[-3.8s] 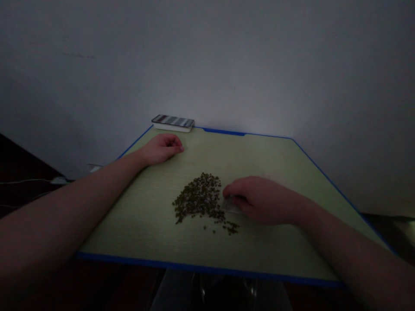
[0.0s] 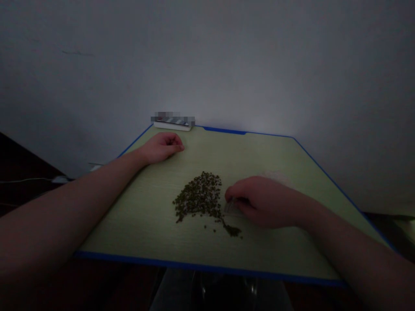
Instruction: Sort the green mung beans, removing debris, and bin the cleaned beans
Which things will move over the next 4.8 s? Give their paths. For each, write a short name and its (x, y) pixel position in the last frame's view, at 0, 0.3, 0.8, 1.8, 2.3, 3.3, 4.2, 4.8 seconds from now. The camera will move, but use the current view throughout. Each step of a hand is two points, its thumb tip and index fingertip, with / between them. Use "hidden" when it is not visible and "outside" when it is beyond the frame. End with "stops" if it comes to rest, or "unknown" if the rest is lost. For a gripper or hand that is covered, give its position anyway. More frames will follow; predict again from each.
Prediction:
clear plastic ruler: (243, 213) (242, 215) (240, 222) (242, 220) (241, 224) (220, 227) (252, 266) (220, 242)
small bunch of green mung beans: (232, 231) (232, 231) (231, 230) (231, 235) (231, 235) hidden (228, 262) (219, 255)
right hand: (240, 203)/(234, 210) (239, 206)/(235, 213) (239, 213)/(234, 220) (241, 210)/(239, 217) (240, 214)/(239, 220) (218, 219)/(213, 226) (253, 252)/(254, 257) (223, 231)/(199, 236)

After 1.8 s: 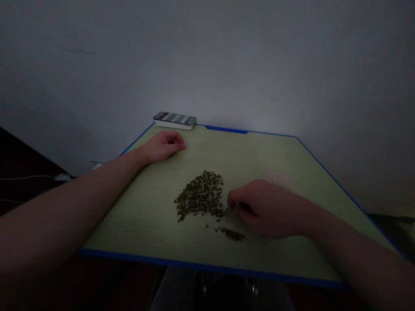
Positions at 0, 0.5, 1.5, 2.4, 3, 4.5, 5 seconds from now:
clear plastic ruler: (244, 220) (243, 224) (221, 227) (254, 266) (221, 241) (244, 266) (260, 212)
small bunch of green mung beans: (233, 235) (233, 235) hidden (229, 261) (220, 254) hidden hidden
right hand: (242, 210)/(241, 217) (242, 214)/(240, 220) (220, 219)/(214, 226) (255, 252)/(255, 257) (224, 231)/(200, 236) (241, 260)/(236, 277) (257, 205)/(247, 203)

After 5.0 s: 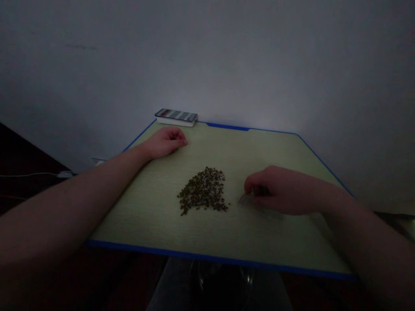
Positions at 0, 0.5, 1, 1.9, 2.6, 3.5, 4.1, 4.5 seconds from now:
clear plastic ruler: (261, 206) (249, 208) (250, 213) (252, 212) (257, 214) (255, 214) (251, 219) (254, 208)
right hand: (258, 199)/(249, 198) (249, 201)/(237, 203) (251, 204)/(244, 206) (252, 203)/(245, 204) (254, 205)/(248, 208) (254, 202)/(248, 203) (250, 208)/(245, 209) (251, 199)/(245, 201)

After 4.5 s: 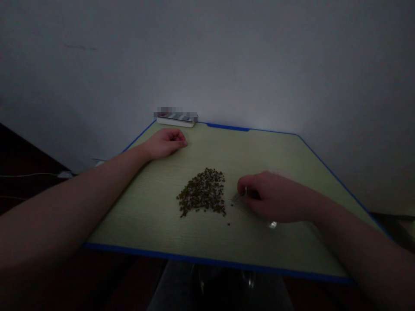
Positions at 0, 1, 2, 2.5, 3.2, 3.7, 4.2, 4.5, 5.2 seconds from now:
clear plastic ruler: (254, 210) (246, 214) (252, 219) (247, 222) (246, 219) (253, 216) (260, 211) (259, 207) (255, 206)
right hand: (252, 200)/(246, 202) (244, 207)/(237, 209) (249, 209)/(245, 211) (246, 213)/(241, 213) (247, 211)/(241, 213) (252, 207)/(247, 207) (259, 201)/(255, 203) (258, 197)/(253, 199) (251, 195)/(245, 196)

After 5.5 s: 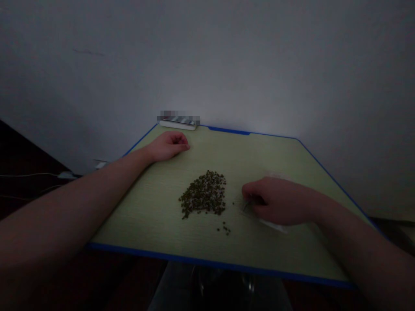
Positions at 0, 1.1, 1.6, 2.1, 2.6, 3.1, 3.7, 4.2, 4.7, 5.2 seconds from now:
clear plastic ruler: (261, 217) (251, 211) (248, 218) (255, 211) (259, 201) (251, 197) (290, 172) (293, 194) (289, 175) (278, 210)
right hand: (260, 207)/(256, 209) (249, 200)/(244, 202) (249, 207)/(243, 210) (254, 201)/(249, 202) (257, 192)/(253, 192) (250, 187)/(245, 186) (281, 177)/(281, 174) (288, 195)/(293, 195) (282, 173)/(287, 174) (276, 211)/(278, 213)

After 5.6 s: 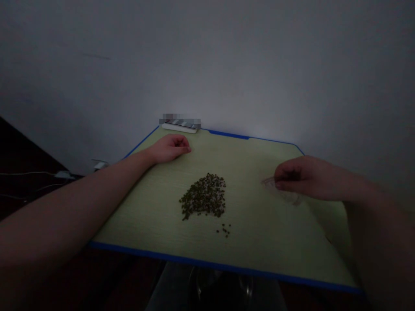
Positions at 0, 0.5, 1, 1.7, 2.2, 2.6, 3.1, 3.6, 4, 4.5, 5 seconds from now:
clear plastic ruler: (283, 190) (243, 209) (243, 212) (242, 212) (238, 213) (237, 211) (240, 216) (238, 218) (237, 215) (234, 222) (238, 213)
right hand: (273, 188)/(278, 192) (240, 206)/(234, 210) (241, 210)/(235, 215) (238, 210)/(234, 216) (236, 210)/(229, 216) (234, 209)/(228, 215) (238, 213)/(232, 220) (237, 215)/(230, 222) (236, 213)/(227, 219) (234, 218)/(228, 225) (235, 211)/(229, 217)

